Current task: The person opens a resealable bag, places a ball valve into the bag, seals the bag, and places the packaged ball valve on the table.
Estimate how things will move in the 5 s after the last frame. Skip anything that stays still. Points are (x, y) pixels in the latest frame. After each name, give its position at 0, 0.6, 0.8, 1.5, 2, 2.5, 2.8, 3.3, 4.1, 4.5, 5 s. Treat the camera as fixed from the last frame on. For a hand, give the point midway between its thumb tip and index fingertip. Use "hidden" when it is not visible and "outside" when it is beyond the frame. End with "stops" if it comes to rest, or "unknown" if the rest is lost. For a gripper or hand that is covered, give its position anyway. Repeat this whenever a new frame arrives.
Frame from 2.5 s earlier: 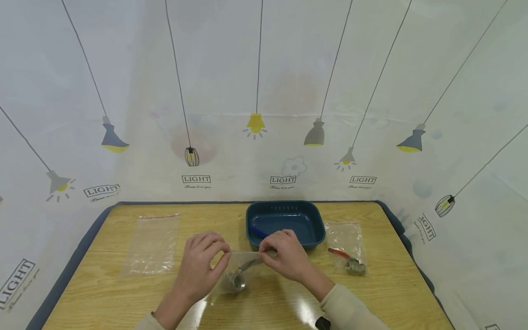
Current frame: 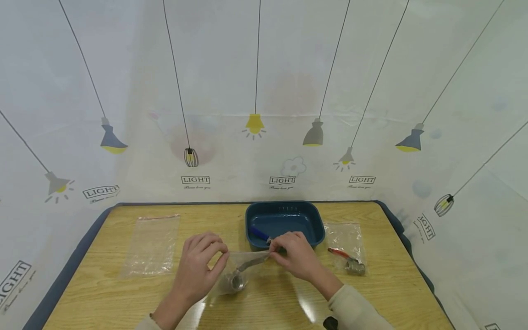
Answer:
right hand: (270, 250) (267, 249) (251, 249) (238, 251) (245, 251) (253, 251) (258, 252) (267, 253) (271, 252) (270, 250) (269, 247)

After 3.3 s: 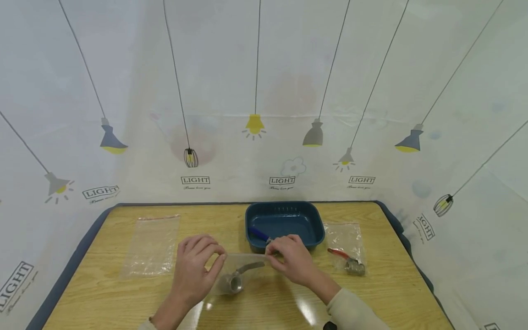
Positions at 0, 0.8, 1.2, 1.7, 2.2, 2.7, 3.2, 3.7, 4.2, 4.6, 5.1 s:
clear resealable bag containing a gray-handled ball valve: (238, 275) (240, 275) (239, 274) (239, 272) (240, 273) (239, 273) (237, 274) (232, 273) (239, 272) (256, 274) (288, 273)
left hand: (228, 251) (229, 250) (227, 248) (226, 247) (229, 248) (228, 249) (227, 250) (216, 250) (215, 253) (221, 254) (220, 253)
right hand: (267, 253) (271, 252) (270, 250) (269, 247) (261, 246) (267, 245) (262, 248) (258, 252) (260, 252) (274, 252) (306, 251)

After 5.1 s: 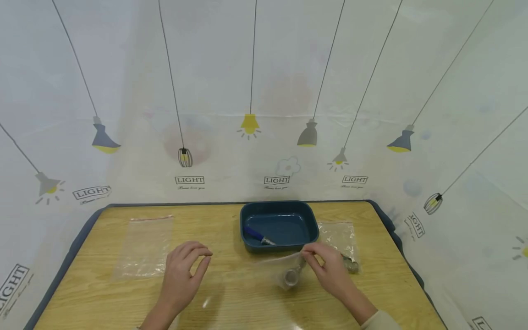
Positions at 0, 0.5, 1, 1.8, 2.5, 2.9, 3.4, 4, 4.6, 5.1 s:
clear resealable bag containing a gray-handled ball valve: (283, 271) (314, 283) (320, 273) (309, 284) (312, 284) (313, 278) stops
empty clear resealable bag with red strip: (145, 247) (145, 247) (145, 247) (145, 247) (145, 247) (145, 247) (145, 247) (147, 245) (149, 251) (150, 257)
left hand: (215, 252) (215, 251) (214, 253) (213, 256) (209, 257) (204, 258) (182, 243) (181, 237) (182, 239) (190, 243)
right hand: (301, 250) (326, 253) (319, 238) (311, 248) (319, 244) (321, 238) (298, 233) (263, 243) (243, 254) (238, 264)

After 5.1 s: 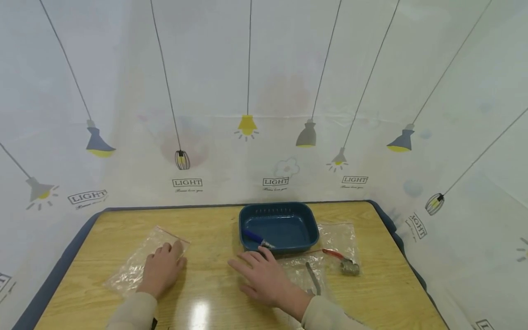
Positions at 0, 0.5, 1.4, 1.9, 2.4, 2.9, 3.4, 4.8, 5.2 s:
empty clear resealable bag with red strip: (146, 262) (147, 263) (145, 264) (151, 275) (198, 279) (212, 283) (219, 282) (219, 268) (224, 270)
left hand: (188, 247) (186, 245) (183, 245) (191, 245) (210, 250) (224, 254) (229, 251) (241, 250) (242, 250)
right hand: (237, 268) (235, 267) (237, 265) (236, 260) (236, 248) (234, 259) (237, 257) (245, 253) (244, 255)

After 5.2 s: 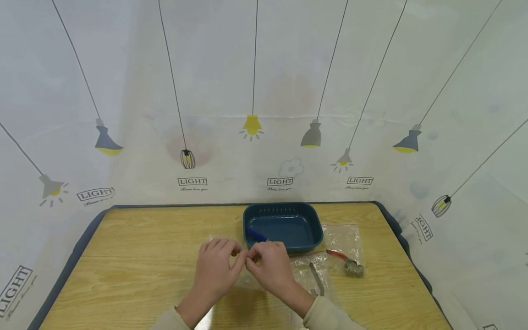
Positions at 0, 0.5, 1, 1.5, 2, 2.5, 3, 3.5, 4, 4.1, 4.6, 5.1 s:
empty clear resealable bag with red strip: (229, 269) (232, 270) (232, 270) (233, 273) (232, 278) (231, 280) (231, 278) (232, 282) (234, 278) stops

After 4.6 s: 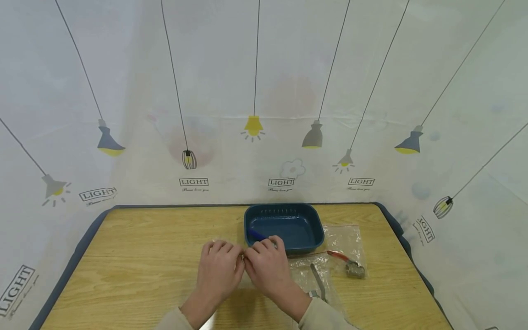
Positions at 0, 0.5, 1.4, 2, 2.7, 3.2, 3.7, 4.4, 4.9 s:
left hand: (243, 251) (240, 253) (242, 253) (239, 251) (236, 249) (234, 248) stops
right hand: (247, 253) (247, 255) (248, 255) (251, 254) (256, 254) (257, 256) (262, 256) (268, 260) (270, 262)

